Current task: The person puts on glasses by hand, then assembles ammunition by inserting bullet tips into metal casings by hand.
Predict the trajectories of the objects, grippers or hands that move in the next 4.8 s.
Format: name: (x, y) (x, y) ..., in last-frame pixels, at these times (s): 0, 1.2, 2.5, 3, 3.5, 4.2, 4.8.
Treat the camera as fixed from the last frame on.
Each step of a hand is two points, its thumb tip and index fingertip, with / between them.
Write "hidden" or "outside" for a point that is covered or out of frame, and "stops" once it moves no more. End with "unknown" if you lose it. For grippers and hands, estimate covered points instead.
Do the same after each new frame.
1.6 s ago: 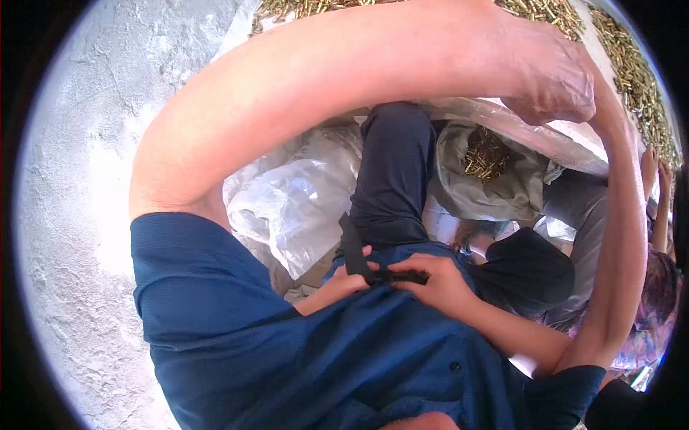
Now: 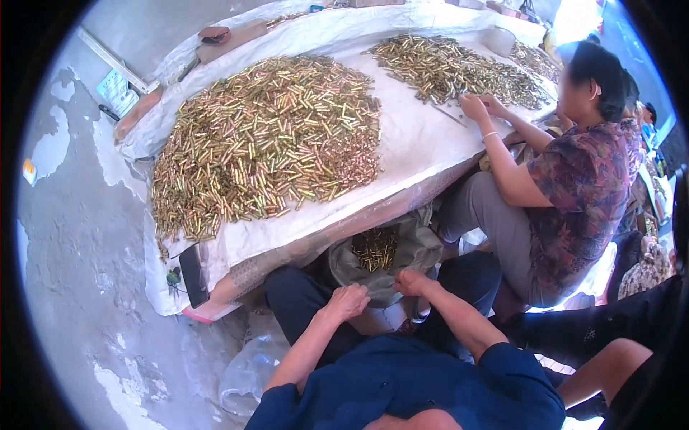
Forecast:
eyeglasses: hidden hidden (272, 259) (356, 265) (364, 227) (367, 235) (366, 256)
left hand: (368, 298)/(361, 295) (251, 278)/(247, 278) (269, 271)/(269, 263) (333, 275)/(334, 267) (336, 242)/(325, 231) (339, 234)/(334, 233) (327, 260)/(322, 257)
right hand: (393, 287)/(400, 284) (397, 291)/(401, 288) (377, 239)/(380, 251) (386, 244)/(386, 253) (396, 210)/(396, 219) (393, 217)/(391, 224) (406, 237)/(402, 236)

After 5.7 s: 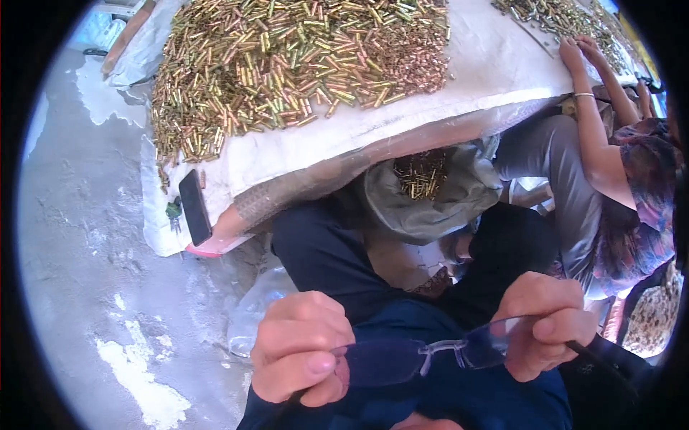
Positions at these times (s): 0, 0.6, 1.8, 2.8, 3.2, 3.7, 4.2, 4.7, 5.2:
left hand: (340, 389)/(316, 359) outside (402, 208)/(392, 206) (399, 212)/(391, 208) (403, 211)/(395, 208) (403, 212)/(395, 209) (402, 212)/(395, 208) (404, 214)/(396, 209) (406, 207)/(399, 203)
right hand: (505, 351)/(536, 329) outside (452, 174)/(466, 172) (444, 173)/(456, 172) (445, 174)/(458, 173) (446, 173)/(459, 173) (445, 175)/(458, 174) (444, 179)/(455, 176) (448, 174)/(457, 168)

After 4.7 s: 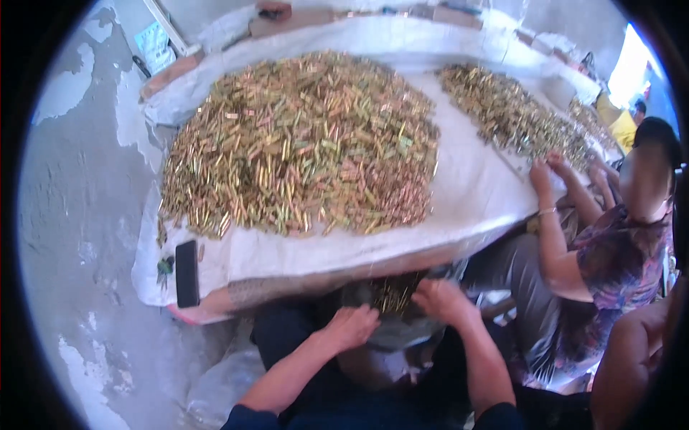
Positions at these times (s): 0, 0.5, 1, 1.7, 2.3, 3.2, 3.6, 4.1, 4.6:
brass casing: hidden hidden hidden hidden hidden hidden hidden (365, 214) (349, 228)
left hand: (377, 324)/(370, 320) (379, 319)/(373, 315) (377, 315)/(370, 315) (333, 289)/(335, 279) unknown
right hand: (415, 297)/(425, 295) (419, 293)/(427, 287) (416, 290)/(427, 286) (418, 294)/(429, 292) (417, 293)/(427, 291) (436, 247)/(438, 248) (413, 222)/(417, 217) (410, 218)/(416, 215) (415, 222)/(420, 222)

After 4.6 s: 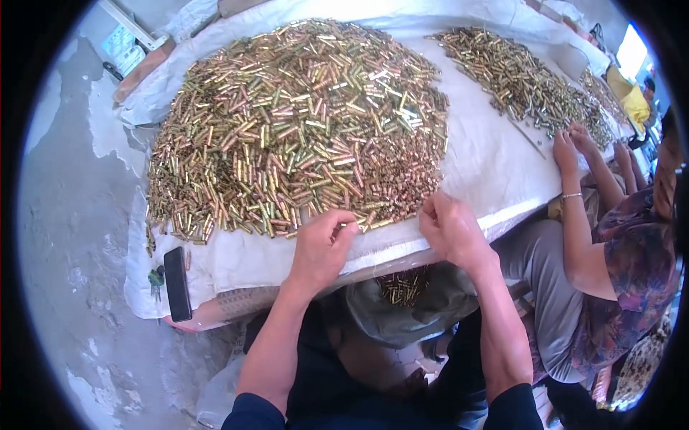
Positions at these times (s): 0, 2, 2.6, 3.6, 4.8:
brass casing: hidden hidden hidden (369, 215) (388, 240)
left hand: (353, 227)/(351, 222) (393, 256)/(396, 263) (369, 224)/(361, 210) (368, 208)/(365, 202) (383, 227)/(385, 229)
right hand: (427, 213)/(432, 212) (399, 258)/(402, 254) (415, 212)/(421, 207) (392, 228)/(392, 224) (393, 242)/(397, 236)

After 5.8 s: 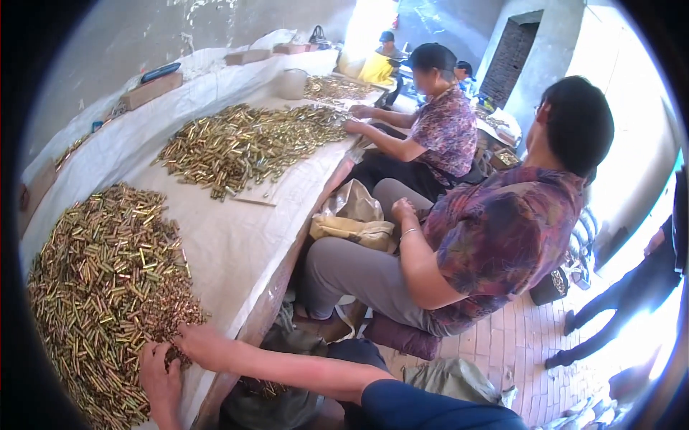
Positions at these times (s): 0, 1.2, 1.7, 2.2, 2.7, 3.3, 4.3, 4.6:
brass casing: hidden hidden (169, 362) (183, 367) (189, 367) (193, 372) hidden hidden
copper bullet tip: hidden hidden (198, 332) (188, 366) (194, 364) hidden hidden hidden
left hand: (174, 367)/(166, 349) (179, 361)/(176, 357) (175, 363)/(169, 356) (171, 365)/(170, 358) (183, 369)/(185, 364) (186, 373)/(188, 369) (191, 367)/(186, 365) (192, 366)/(187, 363)
right hand: (189, 350)/(184, 344) (193, 327)/(194, 326) (201, 336)/(198, 334) (192, 368)/(190, 363) (198, 366)/(195, 361) (202, 373)/(199, 366) (205, 341)/(207, 335) (203, 332)/(206, 328)

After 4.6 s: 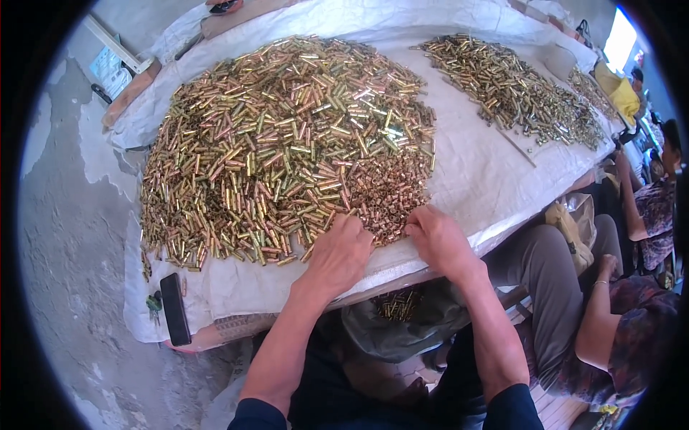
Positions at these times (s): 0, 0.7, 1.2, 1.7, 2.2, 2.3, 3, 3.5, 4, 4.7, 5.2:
copper bullet tip: (407, 227) (385, 243) (385, 244) hidden hidden hidden hidden hidden hidden hidden hidden
copper bullet tip: hidden hidden hidden hidden hidden hidden hidden (409, 232) (389, 246) hidden hidden
left hand: (371, 248)/(367, 242) (370, 252)/(373, 239) (371, 250)/(372, 240) (385, 260)/(383, 268) (332, 262)/(334, 236) (341, 258)/(340, 231) (365, 249)/(377, 227) (369, 248)/(369, 238) (374, 258)/(375, 245) (376, 256)/(375, 251) (392, 272)/(388, 282)
right hand: (412, 228)/(416, 226) (390, 246)/(383, 240) (389, 246)/(386, 242) (388, 270)/(395, 266) (434, 230)/(439, 220) (428, 230)/(434, 222) (420, 234)/(422, 232) (413, 236)/(412, 232) (389, 251)/(389, 245) (384, 257)/(387, 252) (391, 285)/(398, 281)

